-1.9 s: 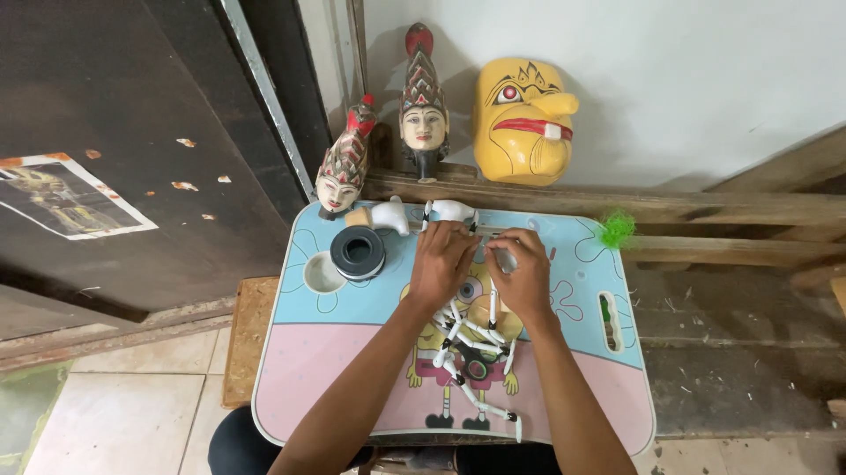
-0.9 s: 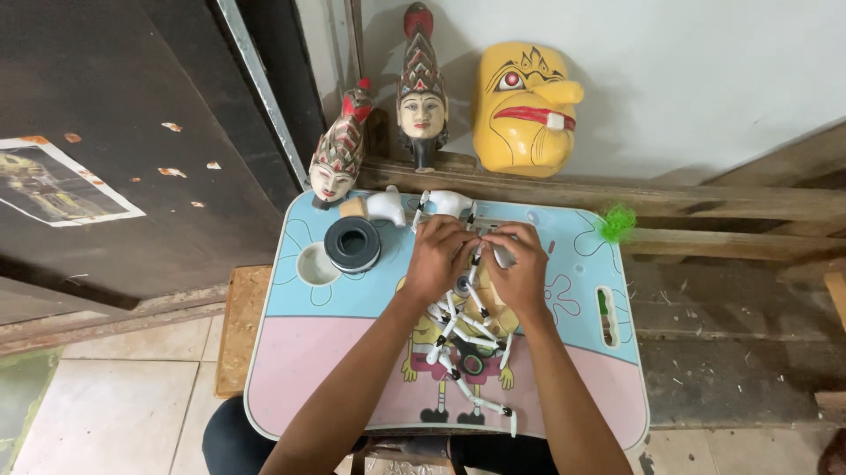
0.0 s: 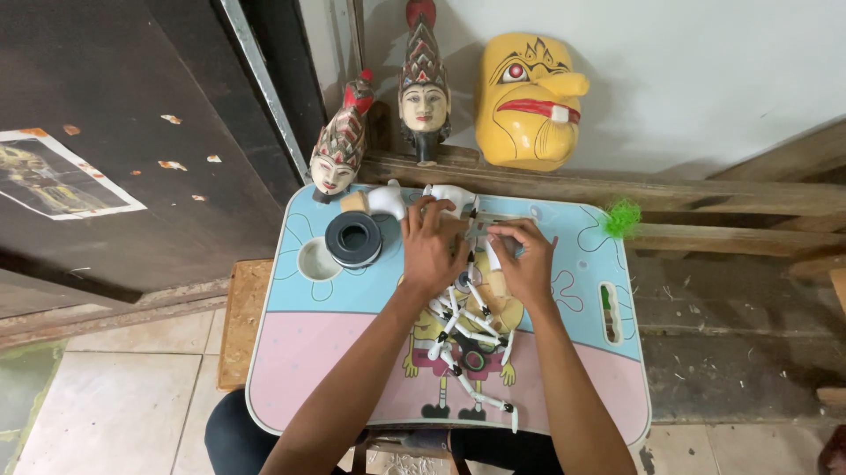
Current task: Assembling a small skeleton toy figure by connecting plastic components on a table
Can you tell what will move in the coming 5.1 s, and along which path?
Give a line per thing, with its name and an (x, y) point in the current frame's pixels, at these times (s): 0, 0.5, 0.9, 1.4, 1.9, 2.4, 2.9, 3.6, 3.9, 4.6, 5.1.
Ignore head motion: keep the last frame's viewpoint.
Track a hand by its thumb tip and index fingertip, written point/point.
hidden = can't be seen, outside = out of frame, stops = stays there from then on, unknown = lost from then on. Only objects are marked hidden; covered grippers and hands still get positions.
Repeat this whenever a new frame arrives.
white jointed puppet arm with black joints: (471, 268) (471, 263) (472, 263) (470, 269) (472, 271) (470, 271) (470, 272) (469, 287) (474, 295) stops
thin white string: (478, 228) (480, 228) (481, 227) (474, 229) (476, 234) (483, 235) (480, 234) (483, 233) (492, 233) (517, 231) (507, 231)
left hand: (457, 236)/(464, 230) (456, 240)/(458, 231) (461, 226)/(467, 222) (465, 227)/(470, 218) (472, 229)/(476, 222) (483, 241)/(477, 224) (479, 234)/(480, 232) (478, 236)/(482, 236) (486, 239)/(486, 233) (497, 256)/(485, 235) (505, 260)/(491, 233)
right hand: (491, 235)/(489, 229) (493, 236)/(490, 229) (492, 235)/(491, 229) (477, 244)/(479, 231) (478, 240)/(477, 239) (491, 233)/(486, 230) (485, 238)/(491, 220) (484, 236)/(483, 231) (502, 232)/(498, 229) (536, 224)/(532, 223) (522, 227)/(519, 221)

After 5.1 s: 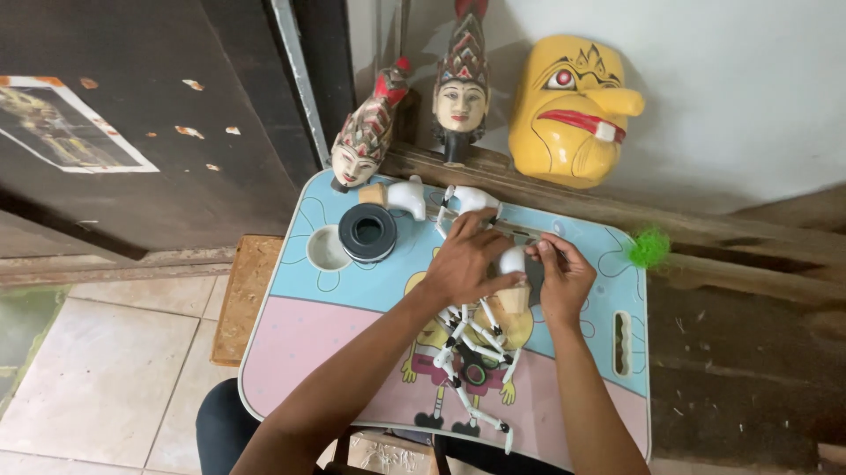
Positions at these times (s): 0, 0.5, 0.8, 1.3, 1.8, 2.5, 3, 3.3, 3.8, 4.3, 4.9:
white puppet torso with wooden base: (513, 267) (519, 248) (517, 252) (514, 252) (515, 252) (526, 246) (523, 247) (524, 248) stops
white jointed puppet arm with black joints: (488, 310) (498, 295) (497, 297) (495, 301) (496, 301) (495, 313) stops
thin white string: (527, 245) (542, 241) (547, 243) (543, 245) (541, 247) (556, 241) stops
left hand: (524, 279)/(513, 248) (523, 263)/(521, 227) (518, 267)/(522, 229) (517, 267)/(520, 238) (517, 266)/(521, 237) (524, 261)/(537, 240) (519, 260)/(526, 229) (521, 264)/(526, 233) (521, 268)/(525, 245) stops
right hand: (544, 243)/(542, 237) (554, 243)/(551, 242) (555, 246)/(553, 243) (549, 249)/(549, 248) (547, 248)/(547, 245) (563, 245)/(562, 240) (563, 247)/(562, 241) (568, 247)/(562, 246) (559, 249)/(554, 245) stops

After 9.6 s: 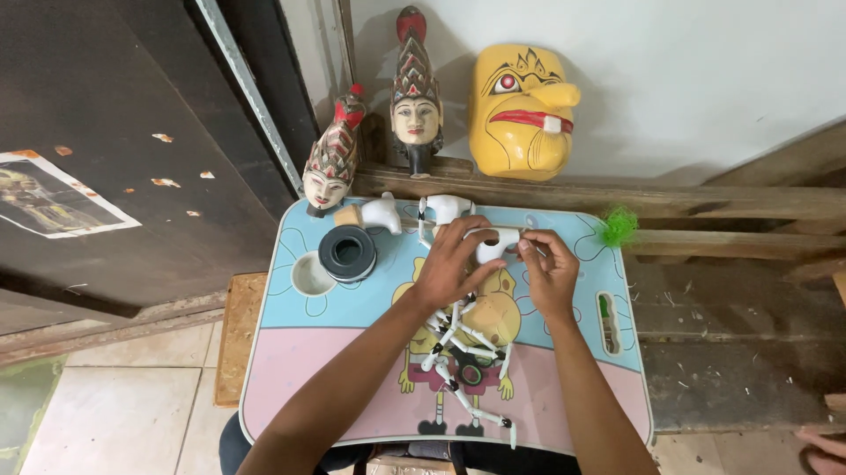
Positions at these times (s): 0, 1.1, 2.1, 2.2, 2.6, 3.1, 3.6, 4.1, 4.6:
white puppet torso with wooden base: (494, 244) (506, 245) (508, 251) (510, 251) (517, 256) stops
white jointed puppet arm with black joints: (467, 302) (473, 277) (478, 278) (477, 278) (479, 285) stops
thin white string: (521, 236) (457, 228) (455, 259) (457, 253) (507, 230) (525, 232) (529, 235) stops
left hand: (502, 261)/(496, 235) (435, 231)/(445, 223) (428, 262)/(431, 265) (442, 249)/(446, 247) (508, 225)/(511, 222) (522, 234)/(527, 232) (518, 234)/(522, 228) (510, 238)/(515, 230) (514, 237)/(513, 235)
right hand: (525, 242)/(523, 237) (520, 241)/(523, 226) (527, 247)/(528, 226) (528, 246)/(530, 225) (539, 249)/(547, 217) (531, 236)/(530, 231) (533, 243)/(535, 238) (545, 237)/(550, 228) (551, 234)/(551, 228)

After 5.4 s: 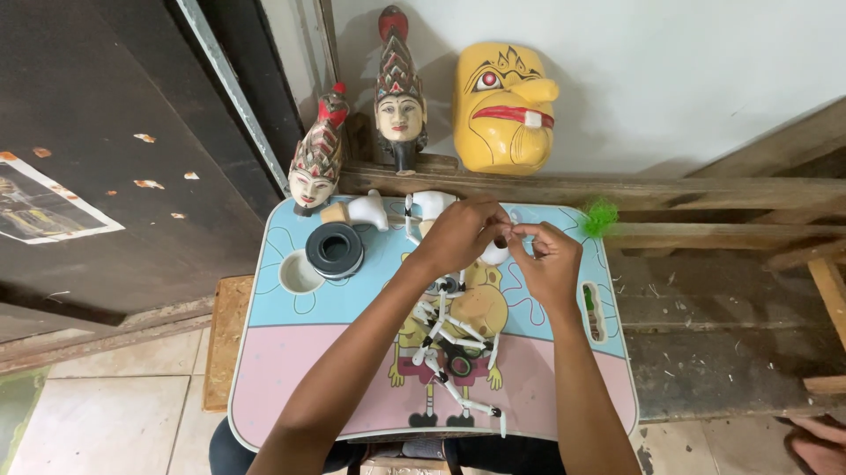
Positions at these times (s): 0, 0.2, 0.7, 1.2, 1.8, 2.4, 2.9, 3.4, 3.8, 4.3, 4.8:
right hand: (512, 239)/(512, 231) (512, 238)/(513, 232) (509, 236)/(510, 229) (511, 234)/(510, 228) (514, 236)/(513, 230) (546, 221)/(538, 214) (541, 225)/(536, 225) (531, 232)/(529, 229) (531, 232)/(528, 229) (520, 233)/(516, 231) (510, 234)/(510, 229)

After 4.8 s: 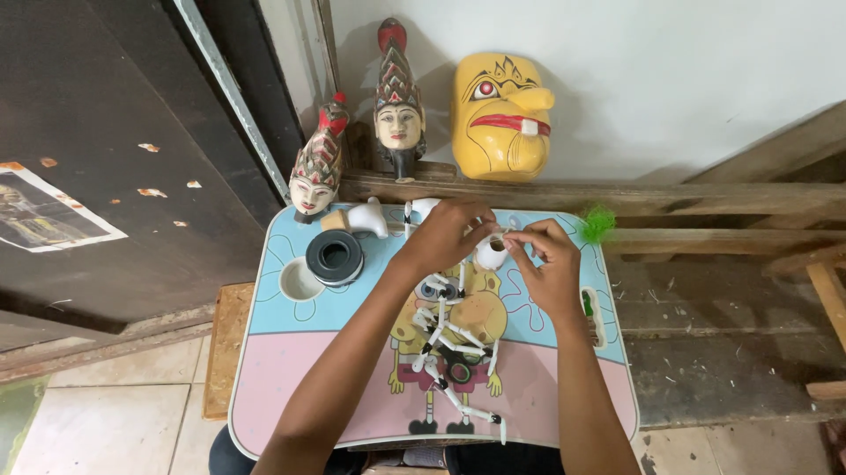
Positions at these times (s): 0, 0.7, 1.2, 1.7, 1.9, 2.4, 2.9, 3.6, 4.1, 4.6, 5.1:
thin white string: (501, 232) (501, 233) (500, 232) (515, 239) (525, 240) (513, 202) (506, 210) (506, 202) (497, 208) (501, 218) (501, 222)
left hand: (492, 231)/(494, 225) (489, 239)/(487, 239) (474, 233)/(478, 225) (466, 219)/(468, 213) (463, 216)/(468, 214) (478, 212)/(481, 209) (489, 216)/(493, 212) (494, 217)/(499, 201) (505, 222)/(506, 208) (502, 217)/(501, 207) (504, 214)/(504, 206)
right hand: (509, 239)/(508, 234) (510, 237)/(508, 230) (516, 238)/(515, 228) (528, 239)/(532, 253) (539, 235)/(543, 256) (513, 218)/(518, 215) (505, 221)/(508, 216) (508, 220)/(508, 219) (501, 224)/(504, 223) (505, 224)/(507, 222) (509, 226)/(508, 226)

